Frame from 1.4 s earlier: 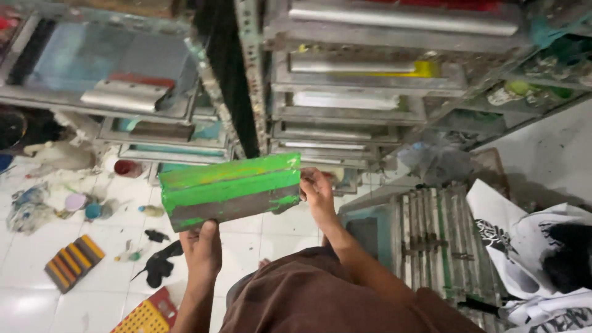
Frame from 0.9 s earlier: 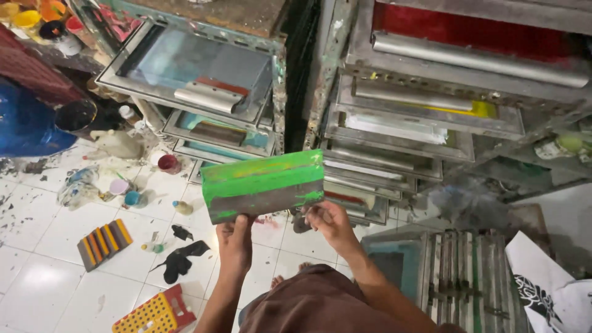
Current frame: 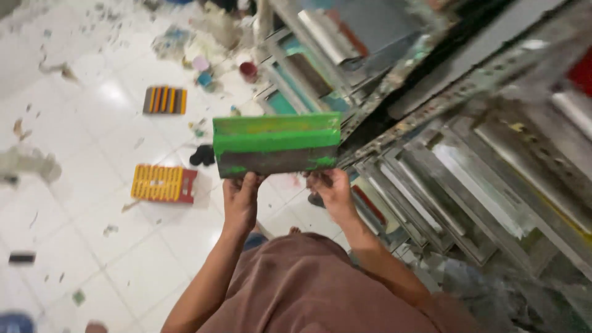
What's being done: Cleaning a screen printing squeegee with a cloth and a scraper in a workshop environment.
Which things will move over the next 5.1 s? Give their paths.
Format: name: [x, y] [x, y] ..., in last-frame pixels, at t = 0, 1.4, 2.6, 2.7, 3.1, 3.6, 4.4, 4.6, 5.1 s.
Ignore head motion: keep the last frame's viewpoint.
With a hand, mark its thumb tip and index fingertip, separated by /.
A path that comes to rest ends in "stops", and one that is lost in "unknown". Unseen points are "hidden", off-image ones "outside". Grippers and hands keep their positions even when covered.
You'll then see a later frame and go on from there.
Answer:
green ink-covered squeegee: [277, 145] [106, 41] outside outside outside [144, 19] [183, 72] [185, 75] [193, 79]
left hand: [253, 173]/[253, 165] [89, 70]/[98, 72] outside outside outside [134, 32]/[133, 44] [167, 65]/[168, 67] [170, 70]/[172, 71] [175, 81]/[177, 81]
right hand: [310, 175]/[311, 175] [126, 66]/[132, 65] outside outside outside [128, 9]/[140, 10] [185, 88]/[194, 87] [186, 91]/[193, 90] [194, 96]/[198, 96]

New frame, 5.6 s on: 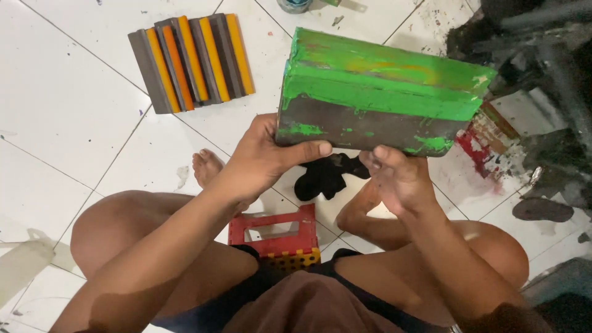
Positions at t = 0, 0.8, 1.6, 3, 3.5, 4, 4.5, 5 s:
green ink-covered squeegee: [381, 93] [376, 165] outside hidden outside outside outside [81, 218]
clear plastic bottle with yellow cap: [305, 149] [305, 149] [305, 149] [305, 149] [300, 154] [300, 156] [389, 77] outside
left hand: [334, 149]/[332, 135] [311, 257]/[317, 203] outside/[13, 271] [51, 269]/[36, 276] outside outside outside [6, 240]/[38, 225]
right hand: [368, 146]/[380, 135] [367, 169]/[376, 169] outside [351, 186]/[342, 158] [286, 155]/[308, 141] [291, 153]/[311, 145] [356, 71]/[412, 53] [366, 220]/[442, 240]

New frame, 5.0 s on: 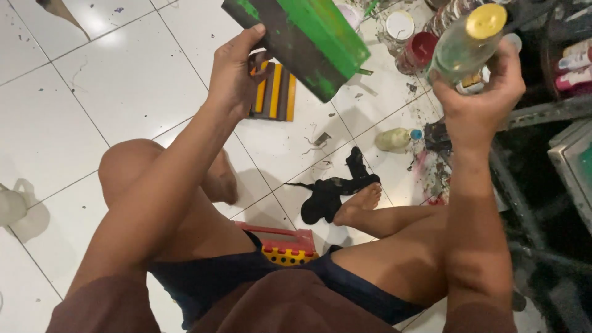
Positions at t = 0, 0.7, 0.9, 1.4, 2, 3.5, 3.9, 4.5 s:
green ink-covered squeegee: [301, 35] [337, 114] [334, 114] [335, 116] [333, 102] hidden [285, 85] [332, 73]
clear plastic bottle with yellow cap: [465, 46] [411, 73] [402, 73] [403, 66] [396, 73] [297, 151] stops
small black cloth: [356, 162] [356, 162] [356, 162] [356, 162] [356, 162] [356, 162] [352, 169] [429, 99]
left hand: [263, 28]/[265, 38] [320, 79]/[319, 98] [319, 79]/[320, 96] [322, 83]/[305, 104] [311, 70]/[310, 90] unknown
right hand: [440, 68]/[483, 38] [426, 73]/[434, 57] [425, 70]/[429, 61] [437, 75]/[426, 48] [412, 81]/[418, 58] [319, 164]/[331, 151] [348, 178]/[357, 173] [432, 96]/[441, 93]

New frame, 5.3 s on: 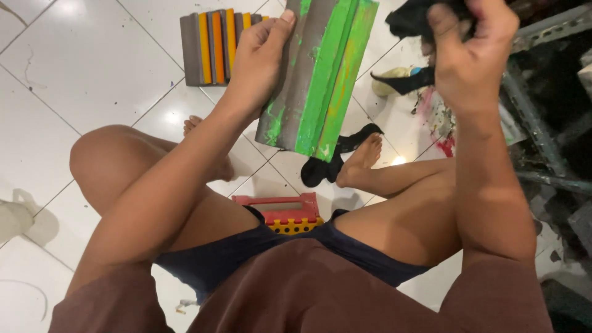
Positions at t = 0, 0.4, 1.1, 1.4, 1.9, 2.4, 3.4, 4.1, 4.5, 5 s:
green ink-covered squeegee: [317, 72] [314, 72] [310, 68] [314, 72] [311, 74] [315, 61] [316, 62] [311, 77] [313, 80] [320, 89]
small black cloth: [421, 23] [370, 22] [344, 30] [354, 15] [339, 35] [307, 59] [317, 40] [350, 32] [372, 13] [358, 18]
left hand: [290, 15]/[269, 52] [290, 10]/[275, 44] [293, 1]/[287, 20] [303, 7]/[277, 28] outside/[299, 24] outside/[282, 19] outside/[288, 25] [318, 13]/[297, 45] [319, 21]/[292, 51] [327, 29]/[306, 61]
right hand: [430, 8]/[438, 6] [365, 39]/[366, 6] [335, 40]/[329, 21] [361, 19]/[357, 14] [350, 38]/[336, 37] [317, 77]/[306, 77] [347, 50]/[326, 58] [381, 42]/[345, 44] [385, 19]/[367, 18] [351, 25]/[351, 18]

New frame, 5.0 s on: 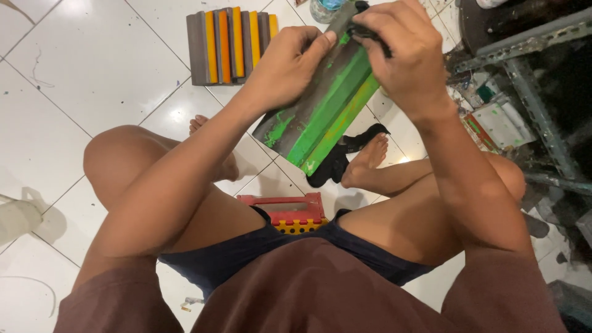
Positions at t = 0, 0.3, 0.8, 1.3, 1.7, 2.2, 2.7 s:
green ink-covered squeegee: [326, 93] [323, 89] [319, 89] [320, 88] [315, 79] [317, 64] [311, 66]
small black cloth: [366, 28] [357, 22] [349, 40] [368, 32] [356, 42] [404, 29] [376, 27]
left hand: [333, 32]/[312, 64] [331, 30]/[309, 60] [330, 34]/[312, 65] [330, 32]/[312, 62] [318, 14]/[295, 46] outside/[276, 28] outside/[277, 31]
right hand: [357, 28]/[357, 21] [359, 23]/[356, 22] [360, 37]/[347, 32] [364, 35]/[361, 33] [368, 44]/[349, 45] [386, 16]/[390, 14] [377, 38]/[367, 43]

